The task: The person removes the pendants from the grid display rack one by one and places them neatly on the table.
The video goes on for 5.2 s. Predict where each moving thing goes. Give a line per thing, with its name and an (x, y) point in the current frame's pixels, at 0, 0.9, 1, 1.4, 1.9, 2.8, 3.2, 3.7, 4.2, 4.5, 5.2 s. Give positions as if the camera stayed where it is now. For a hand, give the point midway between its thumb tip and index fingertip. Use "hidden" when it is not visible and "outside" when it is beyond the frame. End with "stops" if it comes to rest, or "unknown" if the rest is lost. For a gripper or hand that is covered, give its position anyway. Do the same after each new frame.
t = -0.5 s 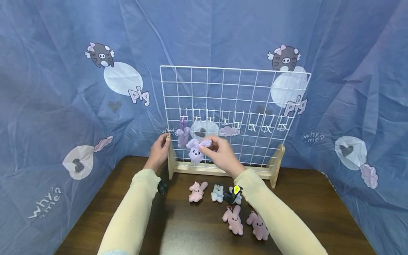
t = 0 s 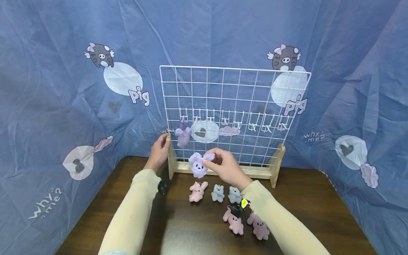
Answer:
purple plush bunny pendant: (199, 166) (209, 190) (209, 191) (211, 197) (212, 206) (211, 214) (210, 216) (209, 217) (212, 215) stops
right hand: (201, 158) (210, 179) (210, 180) (212, 187) (213, 193) (213, 201) (212, 202) (212, 203) (216, 196) (216, 192) (210, 171)

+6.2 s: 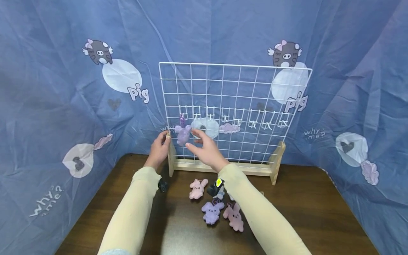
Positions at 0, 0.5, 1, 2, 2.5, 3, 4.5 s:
purple plush bunny pendant: (183, 134) (184, 132) (182, 134) (180, 139) (180, 143) (181, 151) (185, 180)
right hand: (188, 136) (183, 131) (181, 131) (181, 133) (181, 135) (182, 143) (189, 168)

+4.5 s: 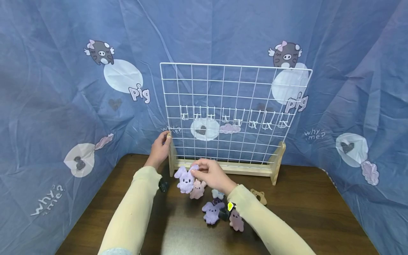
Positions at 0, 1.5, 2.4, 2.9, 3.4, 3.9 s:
purple plush bunny pendant: (186, 180) (190, 207) stops
right hand: (190, 168) (193, 191) (193, 197) (196, 192) (202, 192) unknown

